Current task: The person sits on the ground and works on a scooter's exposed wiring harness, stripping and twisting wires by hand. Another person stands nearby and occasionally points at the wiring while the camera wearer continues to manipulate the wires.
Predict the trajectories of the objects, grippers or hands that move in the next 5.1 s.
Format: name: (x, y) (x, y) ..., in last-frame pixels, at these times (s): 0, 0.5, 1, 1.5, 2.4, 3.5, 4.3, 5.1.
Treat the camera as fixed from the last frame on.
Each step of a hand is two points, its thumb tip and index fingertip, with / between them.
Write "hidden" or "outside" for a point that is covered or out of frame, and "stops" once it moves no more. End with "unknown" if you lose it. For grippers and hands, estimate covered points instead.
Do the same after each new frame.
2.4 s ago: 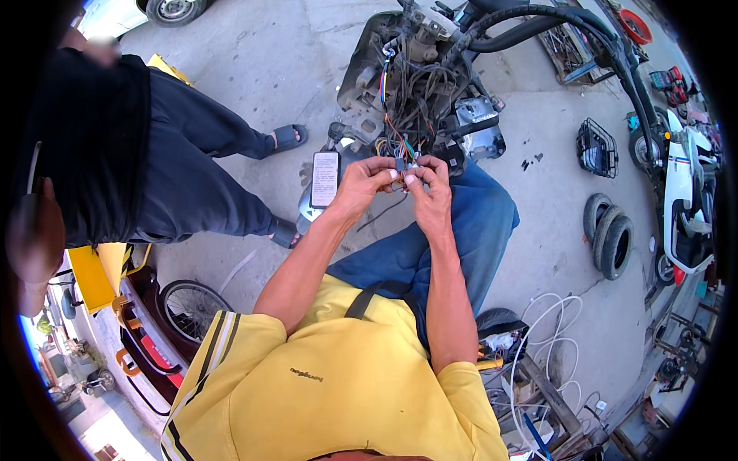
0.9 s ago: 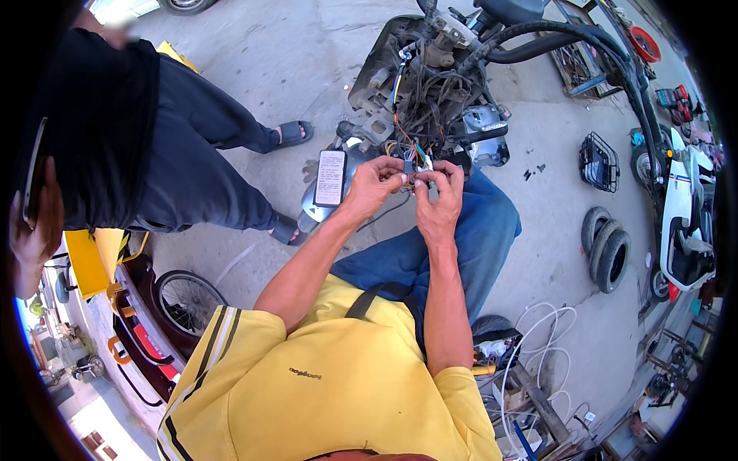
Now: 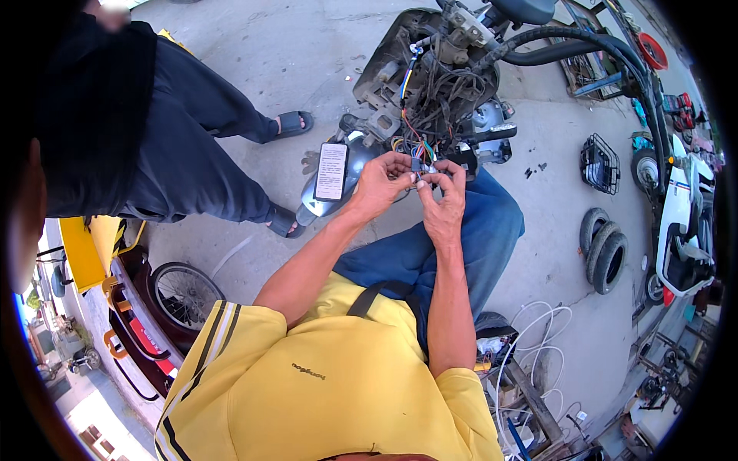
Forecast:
left hand: (414, 176)/(414, 164) (411, 174)/(411, 162) (404, 166)/(405, 157) (407, 168)/(402, 156) (413, 179)/(409, 174) (398, 173)/(403, 176) stops

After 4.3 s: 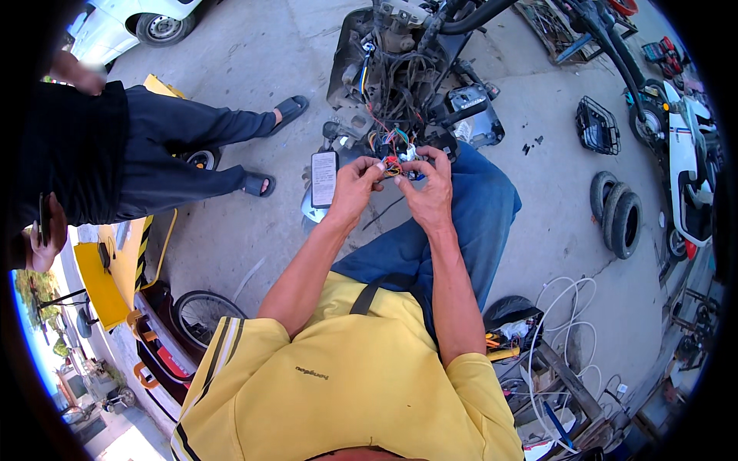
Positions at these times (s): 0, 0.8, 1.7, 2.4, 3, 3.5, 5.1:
left hand: (381, 163)/(385, 166) (383, 164)/(385, 170) (390, 169)/(390, 167) (395, 157)/(392, 152) (392, 139)/(394, 146) stops
right hand: (402, 178)/(408, 169) (407, 173)/(412, 168) (400, 176)/(403, 169) (400, 177)/(402, 169) (400, 171)/(404, 164) (402, 159)/(410, 160) (403, 138)/(401, 141)

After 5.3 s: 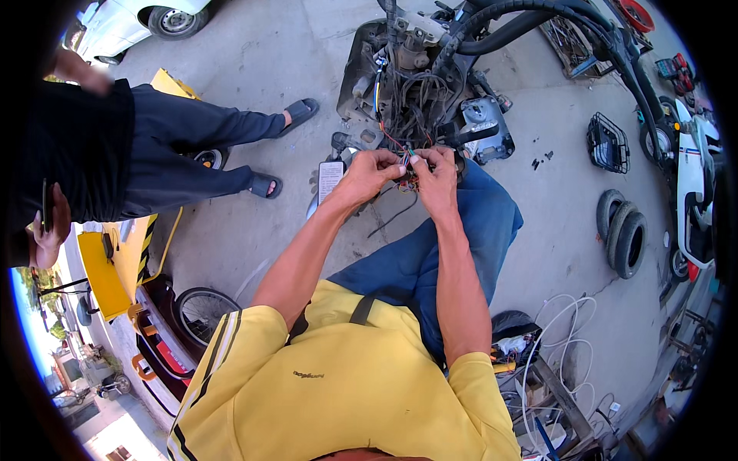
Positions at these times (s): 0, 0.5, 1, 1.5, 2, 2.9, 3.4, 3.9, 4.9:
left hand: (403, 165)/(401, 167) (400, 163)/(400, 165) (400, 163)/(399, 163) (401, 191)/(397, 176) (399, 190)/(397, 189) (395, 185)/(397, 184) (396, 185)/(398, 184) (397, 187)/(397, 185) (400, 190)/(401, 188)
right hand: (416, 159)/(417, 154) (410, 192)/(415, 185) (409, 188)/(411, 185) (412, 189)/(413, 184) (407, 190)/(410, 185) (410, 186)/(412, 179) stops

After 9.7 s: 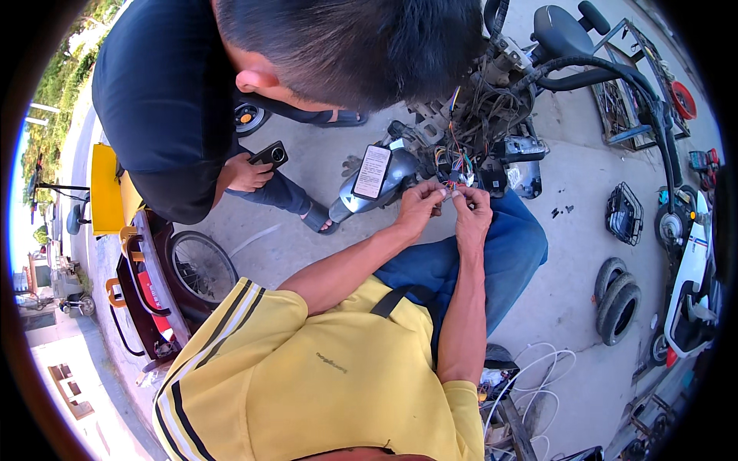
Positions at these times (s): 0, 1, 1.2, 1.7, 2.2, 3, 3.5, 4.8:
left hand: (443, 192)/(445, 192) (444, 193)/(445, 194) (444, 190)/(445, 191) (445, 192)/(446, 193) (443, 191)/(443, 192) (442, 191)/(442, 192) (442, 191)/(444, 192) (452, 169)/(450, 169)
right hand: (455, 194)/(458, 189) (456, 194)/(459, 190) (459, 188)/(462, 184) (463, 168)/(461, 169) stops

